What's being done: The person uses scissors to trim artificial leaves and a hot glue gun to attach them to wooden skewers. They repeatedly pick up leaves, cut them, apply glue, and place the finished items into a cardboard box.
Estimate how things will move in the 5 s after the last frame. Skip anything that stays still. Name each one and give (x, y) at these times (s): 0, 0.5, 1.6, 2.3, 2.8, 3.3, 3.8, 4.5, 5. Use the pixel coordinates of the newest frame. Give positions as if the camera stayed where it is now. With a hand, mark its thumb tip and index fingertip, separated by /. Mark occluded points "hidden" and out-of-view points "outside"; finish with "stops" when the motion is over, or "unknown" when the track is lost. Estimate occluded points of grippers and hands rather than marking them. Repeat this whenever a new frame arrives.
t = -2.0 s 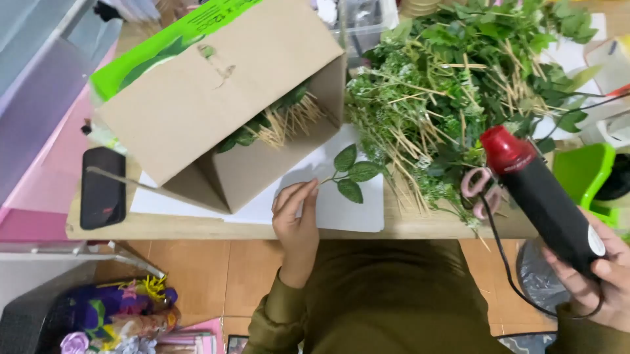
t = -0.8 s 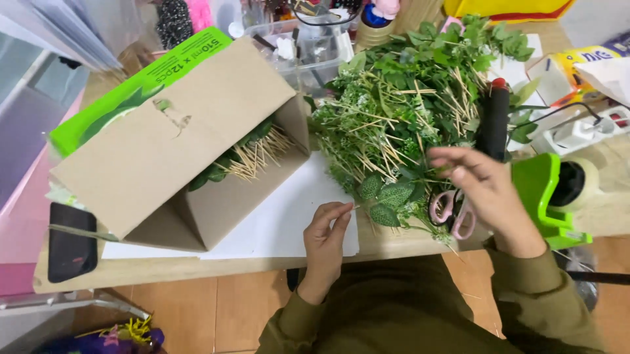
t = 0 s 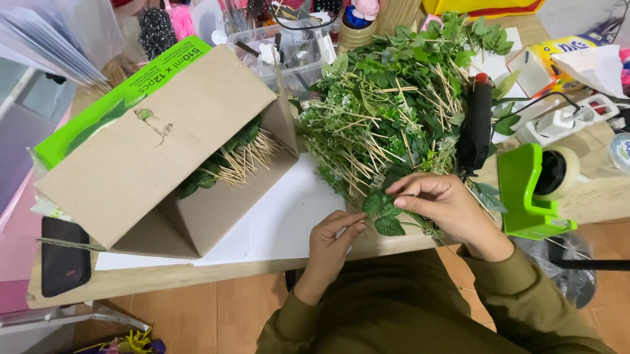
pink-handled scissors: (447, 187) (447, 187) (447, 187) (458, 187) (474, 187) (549, 236) (559, 270) (453, 241) (455, 249)
three-leaf sprig on a skewer: (380, 212) (394, 220) (361, 206) (368, 222) (374, 235) (372, 212) (382, 200) (383, 198) (410, 209)
left hand: (363, 223)/(365, 213) (372, 220)/(379, 215) (342, 213)/(344, 206) (349, 228)/(353, 219) (361, 228)/(364, 214) (361, 210)/(357, 189) (368, 194)/(357, 192) (387, 204)/(393, 184) (411, 215)/(425, 193)
right hand: (395, 202)/(396, 204) (381, 199)/(382, 202) (446, 209)/(461, 214) (455, 214)/(464, 219) (489, 205)/(501, 204) (601, 272)/(599, 254) (568, 303)/(545, 288) (494, 289)/(449, 262) (491, 291)/(476, 281)

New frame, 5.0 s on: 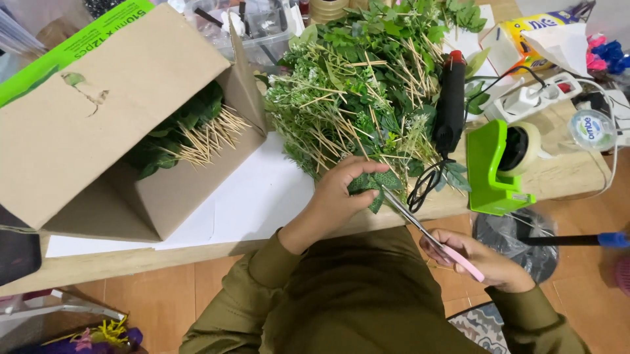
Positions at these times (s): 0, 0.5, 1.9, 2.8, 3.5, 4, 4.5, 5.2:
pink-handled scissors: (418, 225) (416, 221) (415, 221) (405, 225) (405, 206) stops
three-leaf sprig on a skewer: (373, 185) (381, 187) (381, 191) (382, 162) (394, 153) stops
left hand: (374, 191)/(388, 169) (380, 195)/(394, 169) (380, 199)/(397, 176) (370, 169)/(370, 139) (386, 168)/(382, 148) stops
right hand: (451, 265)/(439, 257) (456, 263)/(435, 257) (447, 265)/(442, 262) (443, 284)/(417, 271) (434, 266)/(406, 253) (433, 264)/(411, 257) stops

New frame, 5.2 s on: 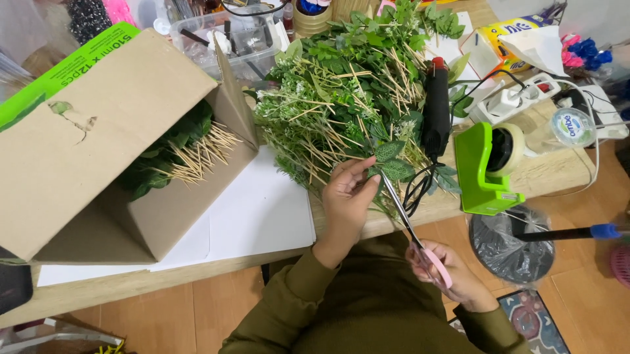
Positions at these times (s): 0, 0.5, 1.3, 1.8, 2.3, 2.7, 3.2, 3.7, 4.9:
pink-handled scissors: (402, 211) (347, 228) (277, 207) stops
three-leaf sprig on a skewer: (388, 162) (314, 175) (316, 187) (359, 186) (359, 177) (364, 177) (359, 183) (175, 164) (181, 141)
left hand: (377, 179)/(374, 159) (308, 190)/(297, 167) (301, 186)/(298, 174) (326, 201)/(312, 171) (334, 193)/(339, 182) (342, 196)/(346, 186) (343, 206)/(351, 199) (199, 176)/(191, 170) (183, 145)/(167, 156)
right hand: (432, 270)/(414, 264) (370, 254)/(378, 241) (346, 188)/(336, 175) (361, 174)/(361, 171) (374, 176)/(367, 165) (369, 173)/(373, 174) (370, 185)/(358, 156) (408, 167)/(404, 153) (417, 197)/(409, 186)

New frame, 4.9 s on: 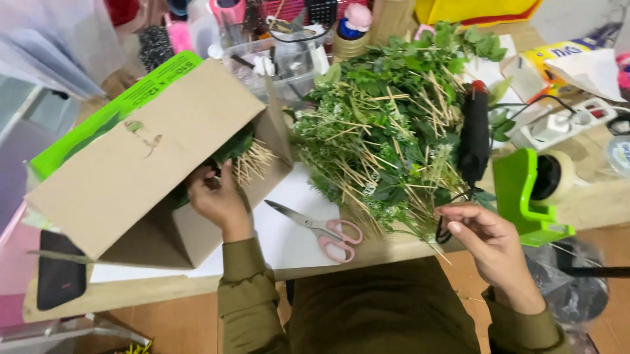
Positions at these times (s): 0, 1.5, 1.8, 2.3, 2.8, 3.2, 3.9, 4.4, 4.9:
three-leaf sprig on a skewer: hidden hidden hidden hidden hidden hidden (403, 77) (421, 65) (411, 129)
light green leafy sprig: hidden (412, 67) (398, 55) (376, 80) (357, 122) (348, 107) (342, 106) (342, 106) hidden
left hand: (226, 161)/(211, 171) (333, 158)/(332, 157) (336, 159)/(334, 160) (337, 159)/(335, 159) (361, 168)/(355, 162) (339, 162)/(339, 159) (332, 159)/(334, 155) (333, 161)/(336, 156) (413, 196)/(404, 166)
right hand: (451, 225)/(443, 213) (433, 98)/(436, 94) (425, 88)/(426, 87) (408, 109)/(402, 103) (392, 146)/(385, 136) (384, 124)/(382, 116) (430, 123)/(422, 108) (475, 128)/(468, 109) (427, 221)/(423, 205)

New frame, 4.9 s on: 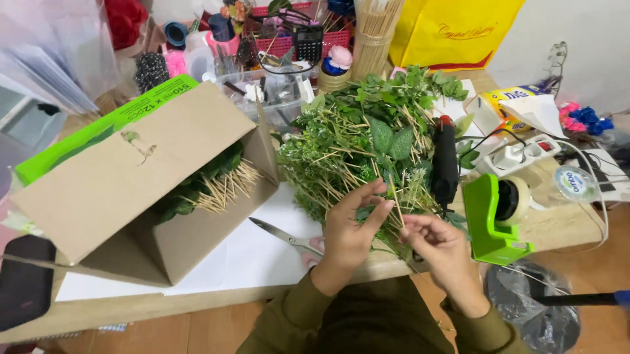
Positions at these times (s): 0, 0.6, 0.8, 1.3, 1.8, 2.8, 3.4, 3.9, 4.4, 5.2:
pink-handled scissors: (292, 241) (292, 241) (292, 241) (292, 241) (292, 241) (300, 254) (520, 217) (523, 233) (523, 231) (534, 263)
three-leaf sprig on a skewer: (389, 149) (302, 218) (265, 232) (247, 242) (267, 232) (238, 217) (223, 216) (221, 219) (219, 222) (286, 223)
left hand: (391, 206)/(382, 180) (296, 256)/(294, 237) (261, 266)/(258, 253) (243, 275)/(239, 263) (266, 262)/(263, 251) (241, 248)/(234, 240) (238, 241)/(230, 236) unknown
right hand: (404, 234)/(401, 219) (323, 282)/(310, 251) (309, 281)/(301, 250) (350, 236)/(348, 223) (451, 209)/(452, 203) (315, 273)/(306, 247) (519, 233)/(525, 213) (529, 239)/(530, 226) (538, 220)/(548, 210) (439, 181)/(467, 154)

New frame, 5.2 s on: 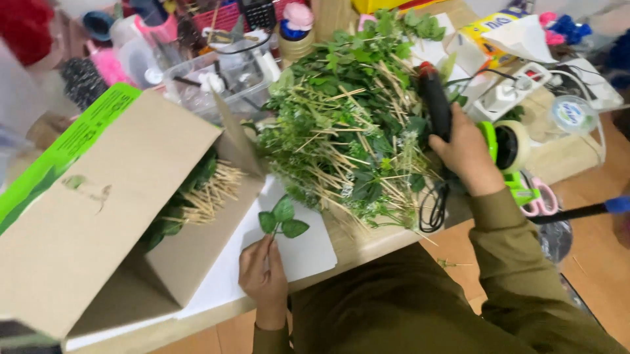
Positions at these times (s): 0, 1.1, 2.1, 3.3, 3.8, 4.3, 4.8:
black heat gun with red nozzle: (437, 110) (372, 194) (380, 196) (331, 223) (311, 208) (297, 206) (291, 210)
three-leaf sprig on a skewer: (282, 220) (286, 244) (298, 256) (290, 255) (289, 248) stops
left hand: (274, 243)/(267, 235) (256, 265)/(263, 252) (259, 267)/(271, 254) (256, 265)/(268, 256) stops
right hand: (431, 138)/(456, 102) (421, 239)/(394, 211) (425, 197)/(384, 175) (343, 234)/(309, 226) (315, 218)/(291, 214) (289, 215)/(274, 205) (283, 219)/(269, 209)

